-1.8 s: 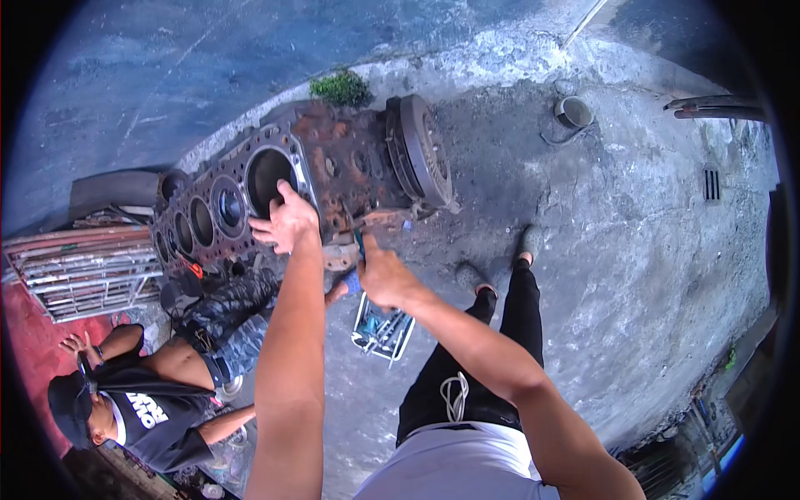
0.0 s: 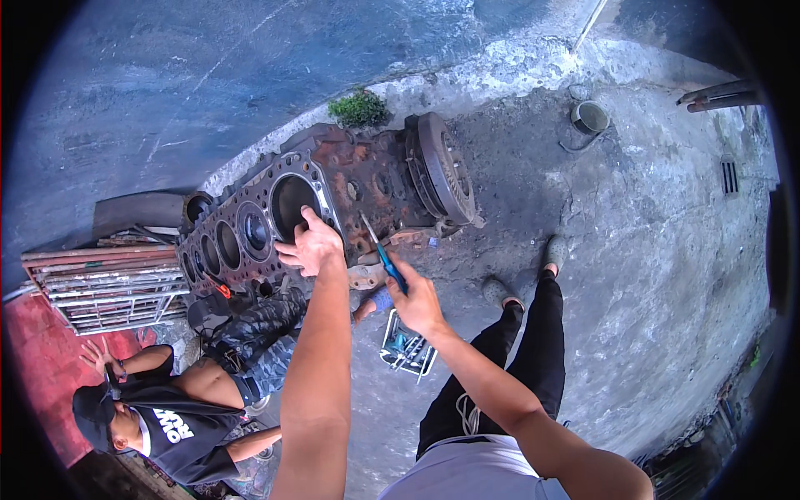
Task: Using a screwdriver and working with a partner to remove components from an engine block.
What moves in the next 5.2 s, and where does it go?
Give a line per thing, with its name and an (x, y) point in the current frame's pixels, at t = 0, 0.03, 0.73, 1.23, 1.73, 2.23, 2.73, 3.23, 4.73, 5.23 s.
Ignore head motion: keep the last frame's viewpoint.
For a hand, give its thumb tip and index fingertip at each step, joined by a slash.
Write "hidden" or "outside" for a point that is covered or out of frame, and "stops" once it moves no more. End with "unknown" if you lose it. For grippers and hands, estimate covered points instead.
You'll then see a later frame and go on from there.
blue-handled screwdriver: (385, 259) (385, 259) (401, 249) (391, 245) (382, 256) (378, 256) (371, 253) (393, 244) (398, 224) (396, 222)
right hand: (389, 276)/(393, 249) (390, 277)/(393, 251) (404, 268)/(403, 242) (395, 265)/(391, 237) (392, 275)/(391, 249) (388, 270)/(388, 242) (379, 266)/(380, 236) (395, 254)/(395, 231) (412, 250)/(393, 218) (403, 242)/(388, 212)

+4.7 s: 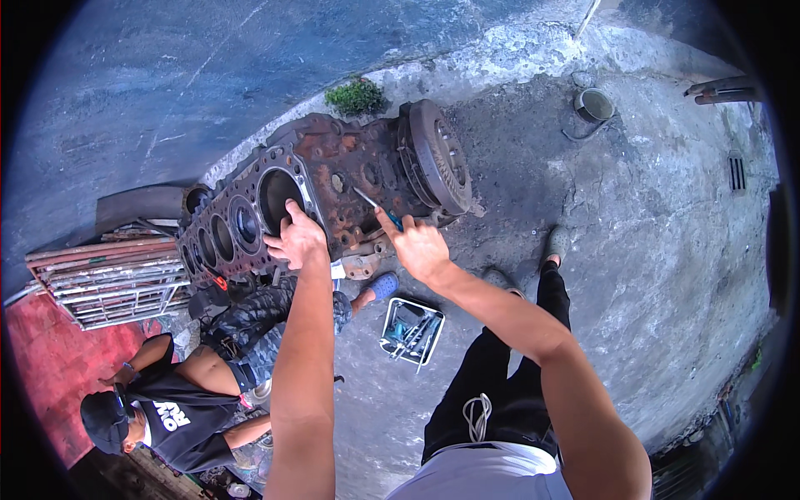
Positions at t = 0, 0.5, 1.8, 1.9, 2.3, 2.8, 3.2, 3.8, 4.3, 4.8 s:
blue-handled screwdriver: (389, 215) (386, 213) (377, 223) (378, 207) (381, 180) (400, 211) (400, 203) (390, 200) (386, 196) (389, 184)
right hand: (404, 241)/(384, 209) (394, 233)/(379, 203) (382, 241)/(374, 211) (385, 229)/(379, 200) (385, 210)/(378, 183) (408, 210)/(402, 189) (393, 197)/(392, 189) (397, 213)/(396, 196) (393, 209)/(391, 193) (396, 198)/(395, 188)

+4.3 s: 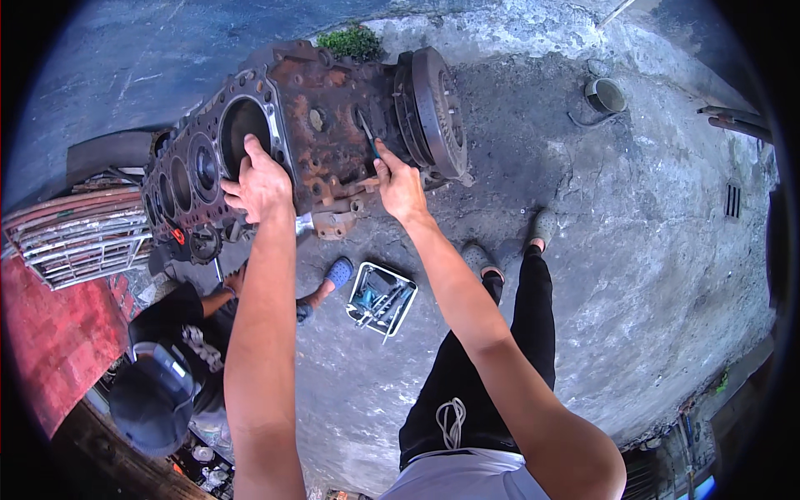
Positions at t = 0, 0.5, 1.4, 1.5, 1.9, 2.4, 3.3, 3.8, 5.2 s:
blue-handled screwdriver: (374, 145) (379, 131) (416, 121) (415, 129) (393, 105) (413, 115) (416, 111) (422, 99) (412, 93)
left hand: (248, 136)/(245, 159) (247, 136)/(243, 156) (267, 142)/(260, 163) (267, 144)/(260, 164) (257, 145)/(245, 164) (247, 136)/(242, 162) unknown
right hand: (380, 161)/(380, 143) (386, 148)/(386, 137) (423, 129)/(407, 117) (423, 130)/(399, 117) (433, 114)/(400, 111) (424, 113)/(397, 107) (422, 110)/(397, 98) (430, 100)/(403, 91) (427, 99)/(400, 92)

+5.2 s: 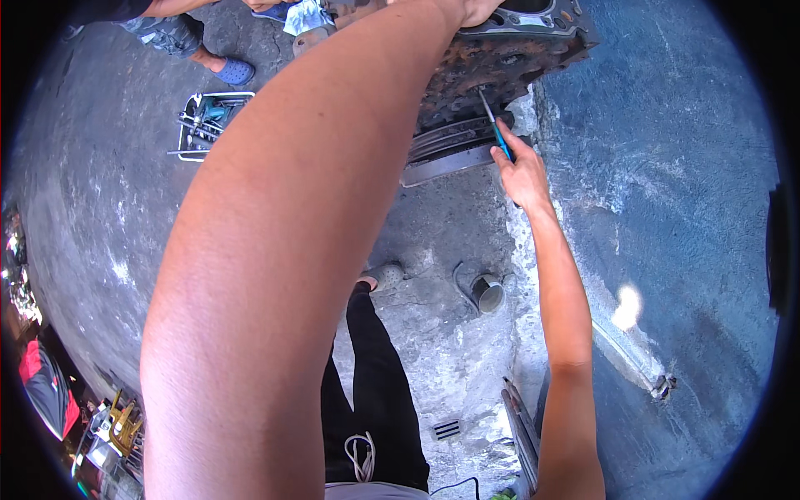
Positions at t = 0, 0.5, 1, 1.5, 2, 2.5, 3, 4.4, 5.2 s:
blue-handled screwdriver: (499, 135) (491, 143) (474, 144) (444, 163) (417, 141) (470, 115) (427, 122) (435, 115) (460, 107)
right hand: (494, 150)/(498, 123) (482, 153)/(483, 127) (470, 157)/(469, 126) (435, 178)/(451, 150) (409, 143)/(439, 130) (437, 127)/(467, 117) (422, 125)/(450, 118) (406, 127)/(436, 121) (428, 119)/(456, 114)

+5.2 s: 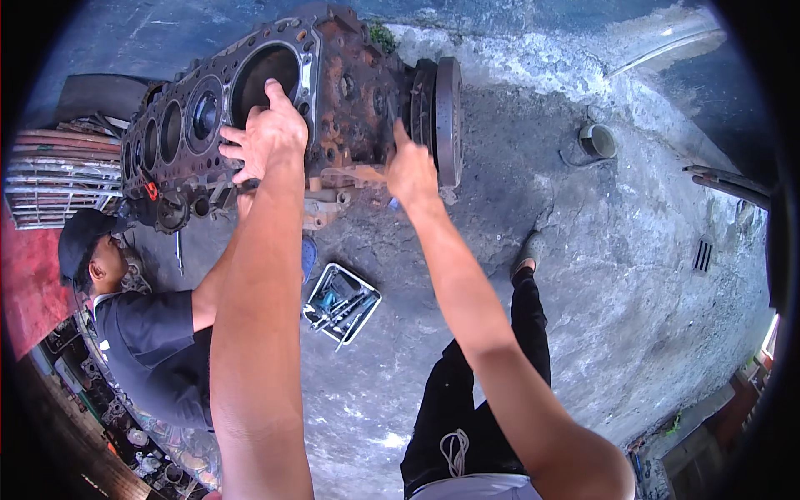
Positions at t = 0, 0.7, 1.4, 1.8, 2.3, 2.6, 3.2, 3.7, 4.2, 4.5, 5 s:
blue-handled screwdriver: (395, 125) (392, 129) (398, 149) (403, 122) (407, 133) (408, 128) (411, 119) (405, 145) (404, 139) stops
right hand: (397, 157)/(401, 129) (394, 163)/(399, 131) (404, 172)/(405, 149) (406, 153)/(408, 131) (417, 152)/(413, 142) (420, 146)/(415, 143) (417, 141)/(413, 124) (423, 155)/(415, 147) (412, 151)/(411, 140) stops

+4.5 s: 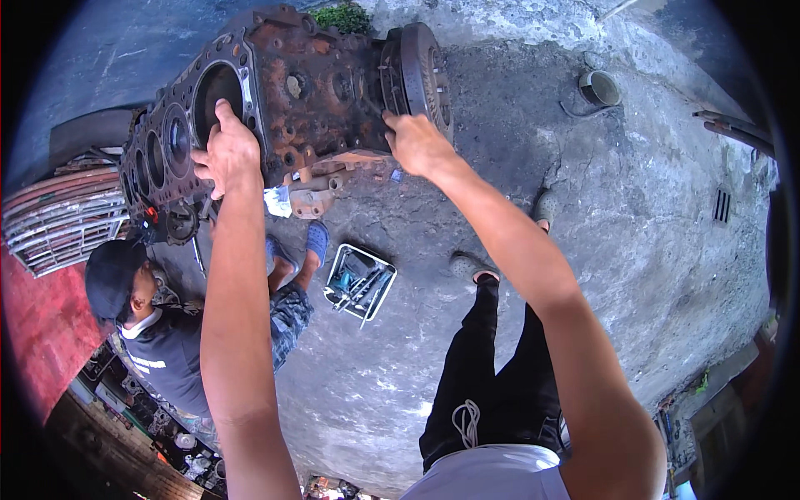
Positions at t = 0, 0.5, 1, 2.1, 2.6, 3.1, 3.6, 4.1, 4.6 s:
blue-handled screwdriver: (381, 112) (381, 112) (387, 106) (426, 125) (440, 57) (424, 78) (405, 78) (427, 89) (409, 99)
left hand: (221, 99)/(217, 125) (222, 100)/(219, 123) (225, 97)/(224, 117) (228, 118)/(223, 141) (191, 58)/(216, 77) (187, 103)/(204, 123) (218, 119)/(193, 139) (202, 105)/(191, 121) (205, 106)/(191, 121)
right hand: (393, 126)/(390, 117) (388, 122)/(385, 114) (392, 128)/(392, 113) (444, 141)/(434, 117) (460, 62)/(454, 39) (466, 31)/(466, 53) (419, 41)/(421, 40) (469, 52)/(468, 67) (433, 58)/(436, 71)

